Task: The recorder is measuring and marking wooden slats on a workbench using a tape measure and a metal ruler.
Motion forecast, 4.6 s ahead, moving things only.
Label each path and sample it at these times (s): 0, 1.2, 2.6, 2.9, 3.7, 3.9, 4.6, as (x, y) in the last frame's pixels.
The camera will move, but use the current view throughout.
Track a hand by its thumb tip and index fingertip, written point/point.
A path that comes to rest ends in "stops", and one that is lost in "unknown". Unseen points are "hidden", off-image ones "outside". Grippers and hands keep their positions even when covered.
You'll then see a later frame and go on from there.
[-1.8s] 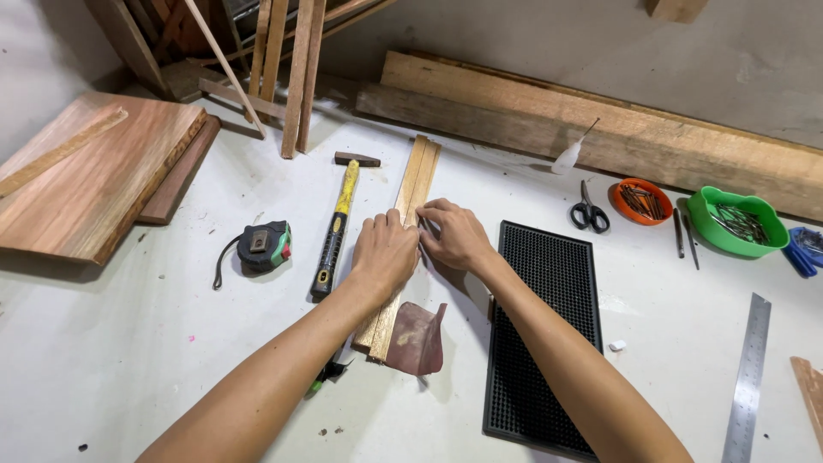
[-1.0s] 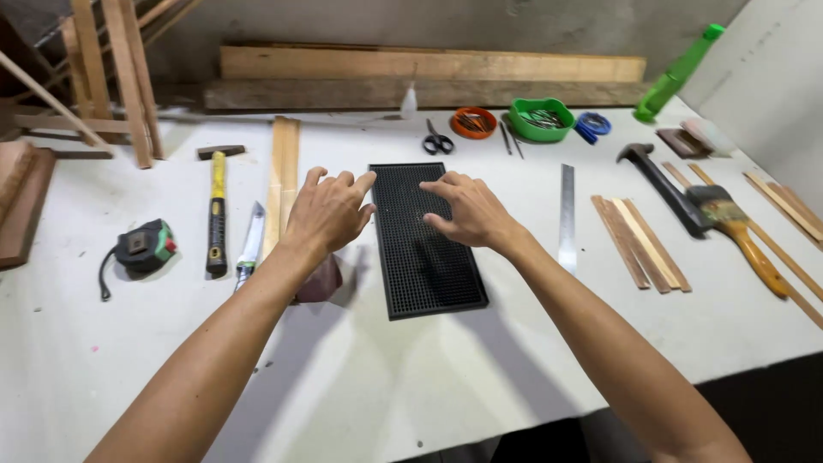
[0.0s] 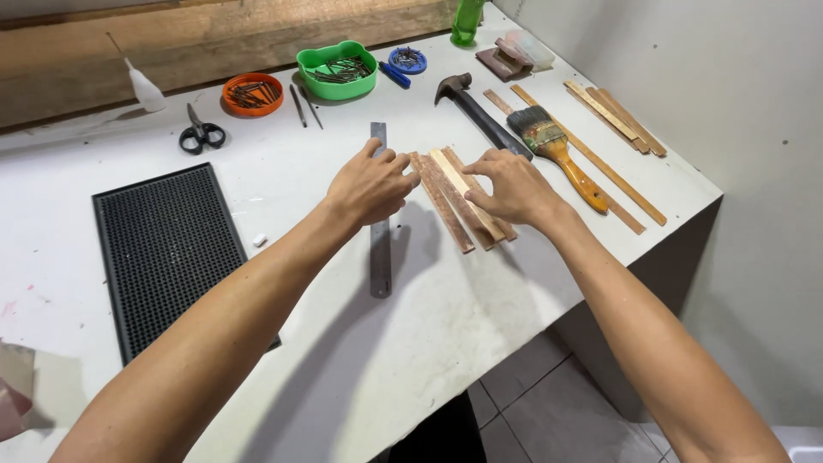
short pale wooden slat: (465, 193) (465, 178) (104, 290) (76, 316) (110, 288) (109, 293) (99, 305)
left hand: (397, 199)/(404, 181) (427, 181)/(438, 172) (80, 331)/(78, 305) (42, 339)/(61, 319) (98, 313)/(89, 289) (97, 316)/(89, 294) (106, 339)/(78, 335)
right hand: (468, 196)/(467, 172) (445, 215)/(459, 202) (138, 289)/(134, 267) (105, 296)/(87, 277) (126, 338)/(106, 269) (120, 341)/(103, 273) (125, 347)/(90, 294)

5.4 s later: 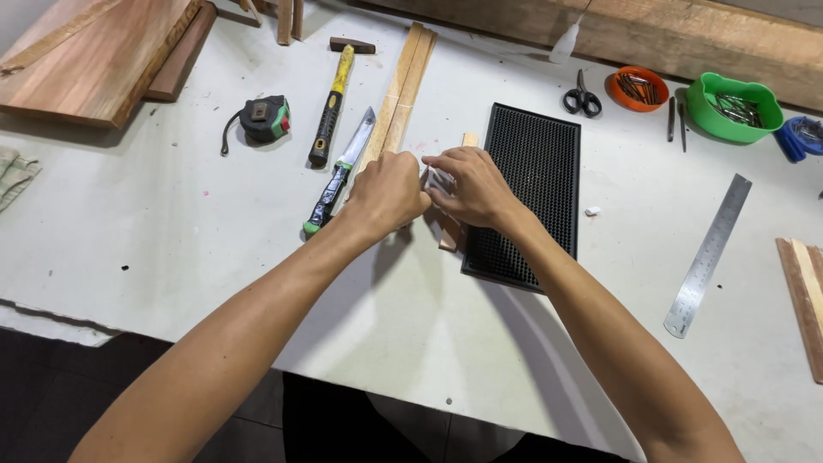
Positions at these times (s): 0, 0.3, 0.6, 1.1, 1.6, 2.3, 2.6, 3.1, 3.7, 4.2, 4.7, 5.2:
folded maroon sandpaper piece: (431, 184) (411, 170) (397, 155) (220, 167) (214, 190) (233, 177) (220, 180) stops
black rubber mat: (526, 195) (526, 195) (526, 195) (526, 195) (526, 195) (526, 195) (526, 195) (526, 195) (526, 195) (523, 204) (449, 170) (150, 201)
left hand: (415, 200)/(405, 201) (397, 171)/(397, 173) (383, 154)/(377, 125) (204, 157)/(206, 148) (198, 175)/(188, 160) (236, 190)/(222, 167) (344, 189)/(327, 185) (492, 204)/(470, 204) (497, 196)/(481, 202) (504, 169)/(496, 161) (414, 137)/(407, 126) (60, 211)/(55, 223)
right hand: (434, 192)/(426, 158) (425, 165)/(423, 150) (415, 144)/(413, 131) (244, 186)/(228, 166) (207, 210)/(211, 183) (277, 197)/(261, 171) (377, 198)/(373, 173) (517, 215)/(518, 189) (544, 197)/(561, 178) (569, 172)/(575, 161) (507, 136)/(507, 110) (142, 135)/(118, 109)

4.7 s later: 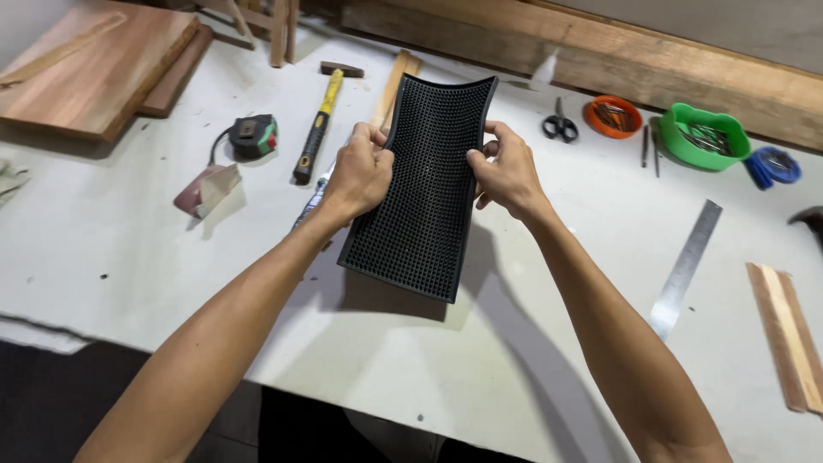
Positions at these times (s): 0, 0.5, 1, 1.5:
black rubber mat: (422, 184) (118, 207) (58, 232) (62, 232)
left hand: (384, 151)/(379, 140) (25, 215)/(20, 226) outside (9, 274)/outside
right hand: (474, 153)/(476, 128) (112, 142)/(90, 116) (62, 177)/(19, 166) (63, 194)/(38, 172)

